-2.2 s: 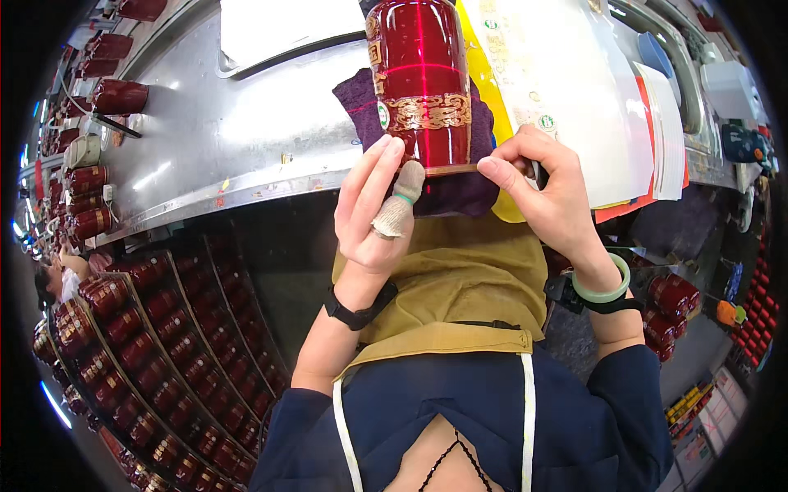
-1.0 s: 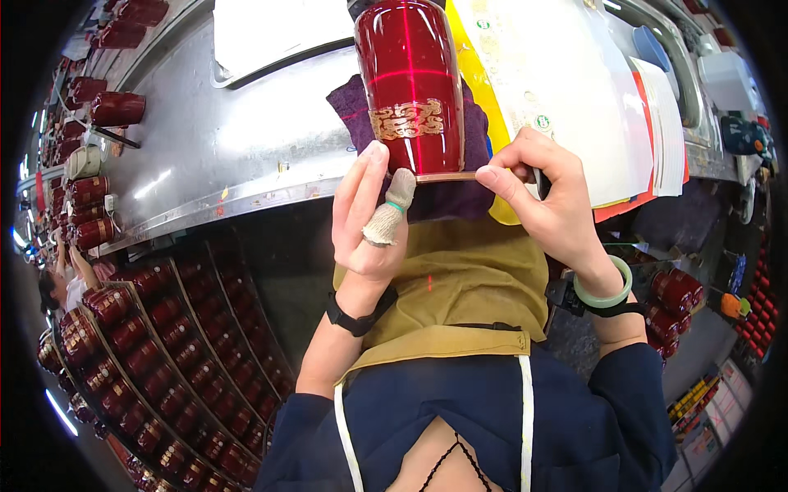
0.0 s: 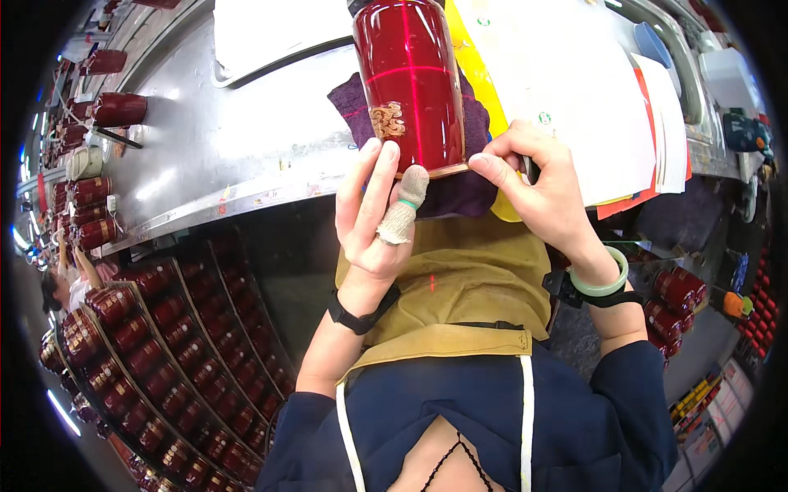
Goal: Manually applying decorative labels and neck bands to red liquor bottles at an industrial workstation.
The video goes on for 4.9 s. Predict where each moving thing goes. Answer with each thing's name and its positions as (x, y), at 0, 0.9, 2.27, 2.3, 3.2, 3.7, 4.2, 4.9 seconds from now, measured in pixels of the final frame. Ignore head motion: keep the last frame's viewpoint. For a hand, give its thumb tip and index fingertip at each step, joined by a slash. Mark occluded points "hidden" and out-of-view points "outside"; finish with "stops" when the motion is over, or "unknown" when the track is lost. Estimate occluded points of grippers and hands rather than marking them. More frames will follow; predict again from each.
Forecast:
thin gold decal strip: (446, 170) (444, 170) (436, 173) stops
dark flat squeegee: (528, 169) (525, 170) (500, 165) (500, 165) (456, 202) (461, 191) (464, 190) (487, 179)
left hand: (409, 173)/(393, 149) (411, 174)/(399, 154) (413, 175)/(414, 163) (416, 176)/(415, 163) (414, 158)/(425, 133) (408, 162)/(404, 150) (399, 163)/(388, 146) (405, 167)/(381, 130)
right hand: (474, 162)/(489, 163) (467, 166)/(480, 164) (444, 161)/(464, 168) (445, 160)/(464, 167) (459, 158)/(459, 150) (469, 152)/(468, 148) (473, 153)/(473, 149) (488, 146)/(490, 144)

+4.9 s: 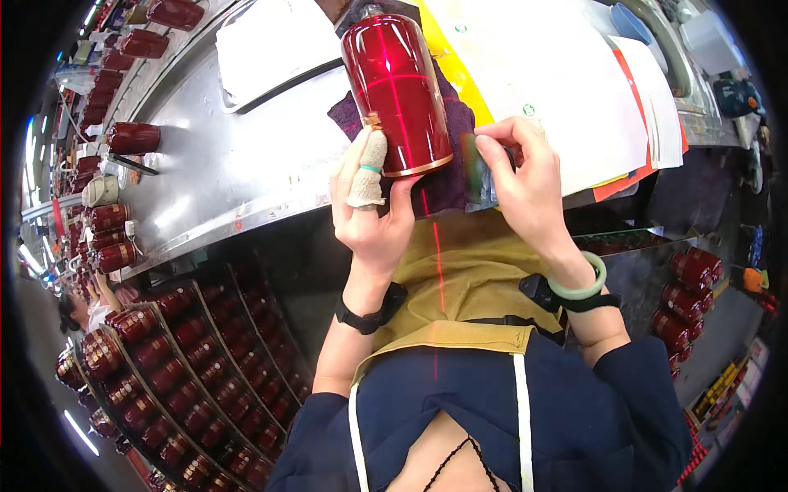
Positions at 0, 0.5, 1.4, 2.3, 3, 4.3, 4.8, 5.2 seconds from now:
dark flat squeegee: (479, 172) (470, 172) (494, 145) (510, 108) (465, 57) (473, 84) stops
square gold character decal: hidden hidden (248, 29) (368, 73) (398, 80) (394, 72) stops
left hand: (402, 170)/(376, 137) (389, 177)/(364, 138) (316, 35)/(289, 30) (390, 95)/(358, 40) (364, 72)/(349, 45) (345, 75)/(355, 59) (381, 77)/(357, 54) (378, 78)/(357, 54)
right hand: (475, 141)/(477, 140) (466, 148)/(469, 147) (502, 114)/(493, 118) (453, 117)/(474, 94) (407, 73)/(437, 60) (419, 57)/(438, 63) (416, 67)/(438, 65) (414, 67)/(437, 64)

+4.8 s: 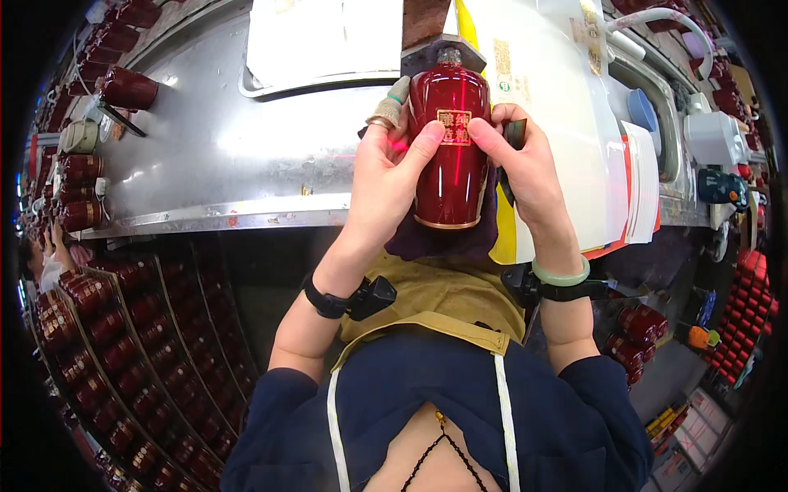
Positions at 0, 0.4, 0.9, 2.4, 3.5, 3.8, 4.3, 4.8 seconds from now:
dark flat squeegee: (511, 154) (511, 150) (480, 193) (517, 153) (501, 163) (475, 189) (475, 194) (500, 166)
left hand: (439, 125)/(410, 85) (436, 126)/(412, 85) (444, 126)/(413, 82) (427, 108)/(406, 75) (433, 112)/(412, 78) (441, 124)/(410, 81) (441, 125)/(412, 82) (426, 115)/(410, 82)
right hand: (470, 124)/(484, 124) (468, 123)/(483, 122) (488, 164)/(486, 150) (518, 119)/(507, 108) (488, 111)/(486, 108) (484, 159)/(484, 144) (481, 165)/(483, 152) (511, 142)/(506, 126)

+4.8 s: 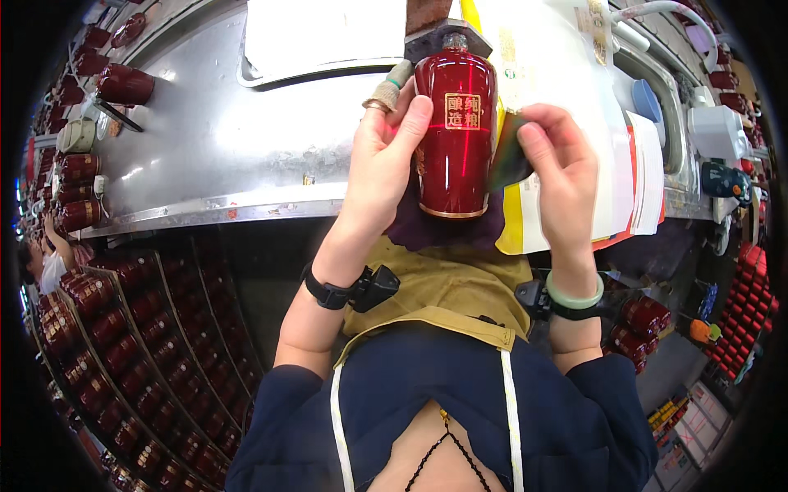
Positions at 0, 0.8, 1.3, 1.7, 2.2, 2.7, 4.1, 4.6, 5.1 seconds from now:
dark flat squeegee: (507, 154) (516, 126) (516, 126) (515, 123) (493, 81) (490, 39) (519, 117) (540, 136) (517, 176)
left hand: (431, 102)/(414, 69) (448, 100)/(419, 64) (445, 91)/(419, 61) (448, 102)/(419, 64) (384, 80)/(418, 65) (348, 85)/(382, 71) (443, 117)/(431, 90) (409, 118)/(377, 68) (393, 122)/(383, 81)
right hand: (519, 129)/(513, 113) (475, 115)/(489, 113) (474, 116)/(488, 113) (475, 115)/(489, 113) (508, 92)/(489, 52) (496, 59)/(483, 42) (485, 106)/(487, 95) (515, 99)/(511, 95) (503, 186)/(488, 123)

